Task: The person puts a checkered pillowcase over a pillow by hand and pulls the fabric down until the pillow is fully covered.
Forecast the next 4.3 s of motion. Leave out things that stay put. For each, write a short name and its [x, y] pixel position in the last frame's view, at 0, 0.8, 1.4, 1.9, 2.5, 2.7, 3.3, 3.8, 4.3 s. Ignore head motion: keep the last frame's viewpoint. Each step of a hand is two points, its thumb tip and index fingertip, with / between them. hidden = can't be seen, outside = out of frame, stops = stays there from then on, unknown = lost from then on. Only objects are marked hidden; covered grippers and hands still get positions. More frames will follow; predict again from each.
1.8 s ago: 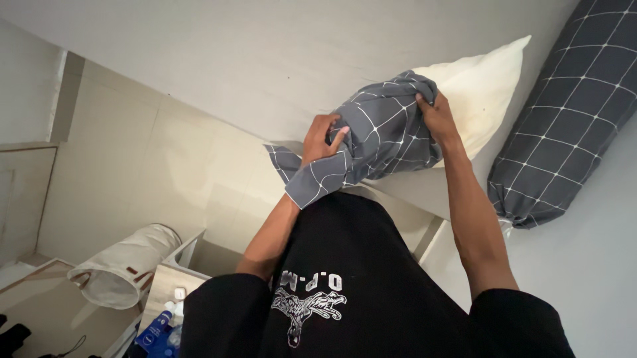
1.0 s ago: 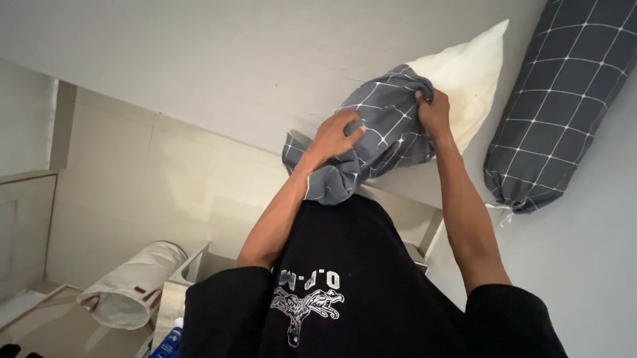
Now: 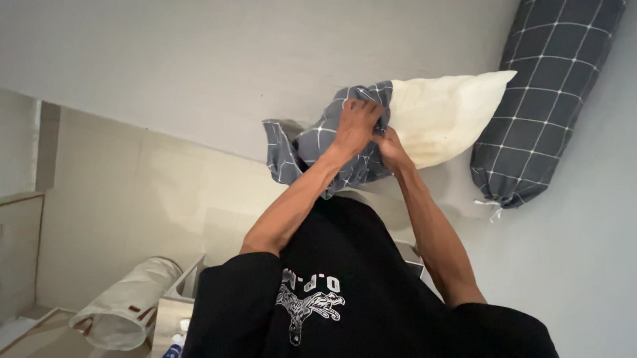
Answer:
gray checkered pillowcase: [328, 139] [335, 83] [364, 92] [374, 96] [389, 91] [386, 90] [389, 98] [383, 111] [396, 103]
cream pillow: [438, 114] [345, 179] [334, 183] [341, 182] [354, 187] [352, 185] [364, 189] [349, 193] [354, 186]
left hand: [376, 122]/[381, 111] [387, 129]/[389, 128] [356, 150]/[366, 130] [302, 141]/[287, 131] [341, 142]/[341, 145] [335, 147]/[335, 148] [336, 151]/[339, 137] [317, 144]/[316, 140] [337, 150]/[341, 133]
right hand: [368, 135]/[364, 128] [365, 153]/[364, 144] [386, 179]/[374, 182] [401, 167]/[409, 166] [353, 147]/[351, 141] [346, 170]/[348, 168] [423, 164]/[432, 154] [397, 204]/[401, 197] [367, 175]/[372, 166]

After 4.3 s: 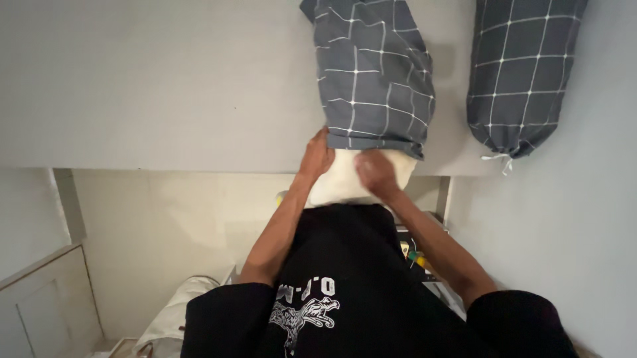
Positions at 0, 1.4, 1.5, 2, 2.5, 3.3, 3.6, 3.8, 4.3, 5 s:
gray checkered pillowcase: [373, 80] [354, 68] [357, 69] [355, 69] [350, 61] [341, 59] [353, 48] [386, 28] [343, 34] [315, 46]
cream pillow: [353, 174] [353, 169] [353, 170] [359, 168] [366, 167] [360, 162] [375, 152] [406, 133] [371, 131] [320, 143]
left hand: [327, 142]/[327, 125] [324, 143]/[324, 130] [319, 145]/[316, 133] [315, 146]/[310, 143] [371, 149]/[356, 111] [353, 132]/[354, 124] [357, 120]/[358, 107] [366, 111]/[364, 96] [330, 112]/[321, 91] [292, 112]/[298, 87]
right hand: [361, 160]/[363, 150] [353, 137]/[353, 126] [358, 148]/[359, 138] [413, 130]/[416, 121] [396, 120]/[398, 115] [398, 113]/[406, 110] [422, 94]/[420, 89] [440, 79]/[437, 70] [343, 113]/[345, 106] [351, 141]/[359, 121]

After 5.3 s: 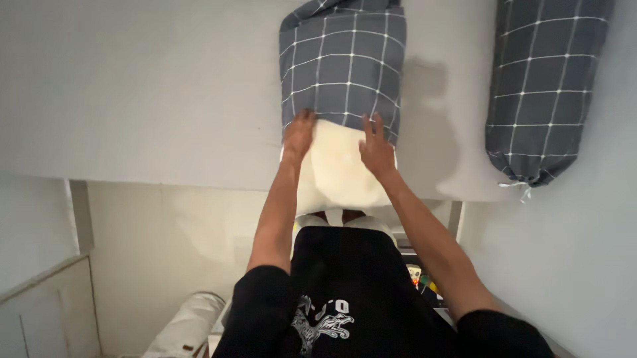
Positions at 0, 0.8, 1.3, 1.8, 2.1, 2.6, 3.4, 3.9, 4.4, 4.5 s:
gray checkered pillowcase: [343, 70] [360, 120] [348, 98] [343, 94] [338, 96] [347, 110] [386, 53] [346, 120] [339, 118] [340, 114]
cream pillow: [338, 164] [348, 203] [356, 189] [353, 184] [353, 187] [341, 196] [380, 163] [426, 68] [421, 57] [416, 51]
left hand: [306, 130]/[313, 115] [324, 198]/[332, 190] [337, 185]/[350, 175] [341, 181]/[354, 172] [335, 183]/[347, 173] [319, 134]/[319, 133] [331, 68]/[336, 75] [335, 164]/[335, 166] [253, 155]/[251, 160] [260, 142]/[255, 147]
right hand: [361, 145]/[366, 120] [377, 192]/[370, 185] [374, 107]/[385, 83] [364, 86]/[372, 94] [359, 103]/[359, 107] [345, 169]/[347, 171] [445, 36]/[436, 55] [371, 97]/[377, 104] [374, 113]/[379, 118] [370, 116]/[375, 119]

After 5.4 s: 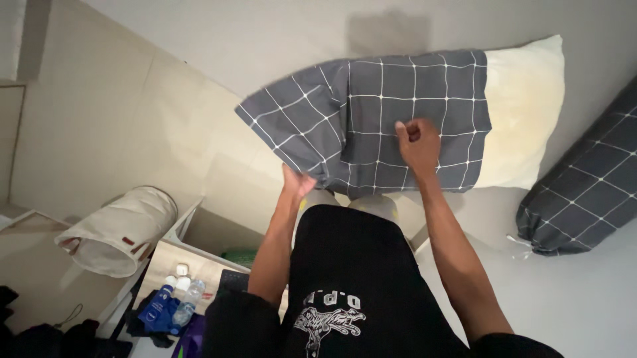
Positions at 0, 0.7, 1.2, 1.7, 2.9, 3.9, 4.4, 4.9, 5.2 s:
gray checkered pillowcase: [378, 124] [395, 119] [386, 120] [384, 114] [382, 116] [393, 119] [390, 121] stops
cream pillow: [520, 114] [520, 106] [514, 107] [510, 101] [509, 100] [509, 113] [506, 120] [502, 123] [500, 125]
left hand: [300, 154]/[310, 143] [326, 109]/[342, 104] [273, 97]/[287, 89] [298, 96]/[306, 99] [303, 107]/[311, 107] [320, 106]/[321, 106] [323, 108]/[324, 112] [321, 113]/[322, 114] [324, 115]/[325, 118]
right hand: [398, 124]/[407, 129] [377, 98]/[383, 84] [385, 89]/[387, 82] [344, 76]/[347, 76] [407, 74]/[410, 77] [377, 128]/[384, 126] [401, 123]/[405, 125] [401, 145]/[405, 142] [421, 132]/[423, 130]

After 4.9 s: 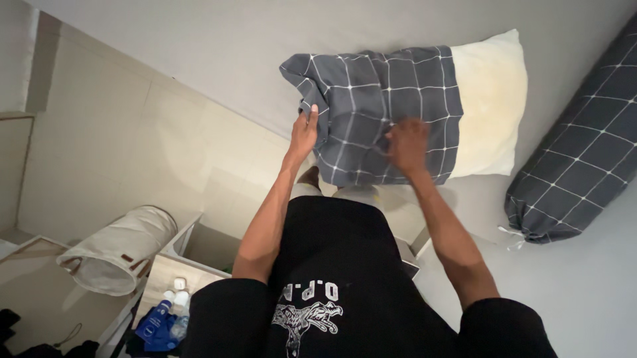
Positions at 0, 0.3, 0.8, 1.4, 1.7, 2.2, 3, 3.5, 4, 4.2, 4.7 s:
gray checkered pillowcase: [380, 115] [378, 112] [381, 113] [382, 107] [385, 99] [380, 96] [352, 90] [345, 81] [348, 61] [351, 59] [349, 64]
cream pillow: [489, 104] [486, 106] [490, 110] [496, 102] [500, 100] [498, 99] [469, 93] [461, 85] [460, 82] [463, 78] [457, 79]
left hand: [314, 106]/[315, 109] [317, 108]/[319, 113] [312, 109]/[313, 111] [309, 107]/[314, 117] [327, 119]/[309, 106] [385, 164]/[382, 159] [372, 151]/[372, 153] [331, 120]/[309, 108] [340, 80]/[346, 63] [347, 72]/[356, 51] [337, 69]/[344, 53]
right hand: [394, 134]/[397, 131] [412, 121]/[414, 119] [379, 158]/[394, 155] [433, 134]/[435, 135] [455, 114]/[457, 119] [446, 107]/[447, 111] [399, 137]/[398, 135] [405, 114]/[405, 116] [402, 65]/[405, 66] [399, 59]/[400, 62] [399, 108]/[404, 112]

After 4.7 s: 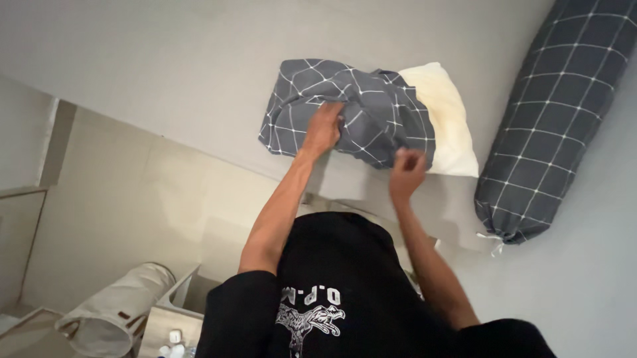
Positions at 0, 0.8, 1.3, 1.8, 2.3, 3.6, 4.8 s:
gray checkered pillowcase: [348, 112] [363, 104] [341, 148] [338, 132] [348, 130] [334, 123] [332, 121]
cream pillow: [445, 119] [472, 51] [449, 124] [418, 94] [424, 100] stops
left hand: [338, 117]/[344, 104] [313, 108]/[307, 104] [293, 119]/[287, 112] [287, 123]/[282, 115] [294, 118]/[291, 108] [265, 128]/[263, 119] [270, 87]/[273, 86]
right hand: [396, 148]/[401, 151] [417, 94]/[418, 100] [372, 99]/[372, 102] [390, 90]/[398, 86] [423, 78]/[426, 82] [378, 82]/[382, 86] [365, 82]/[368, 82]

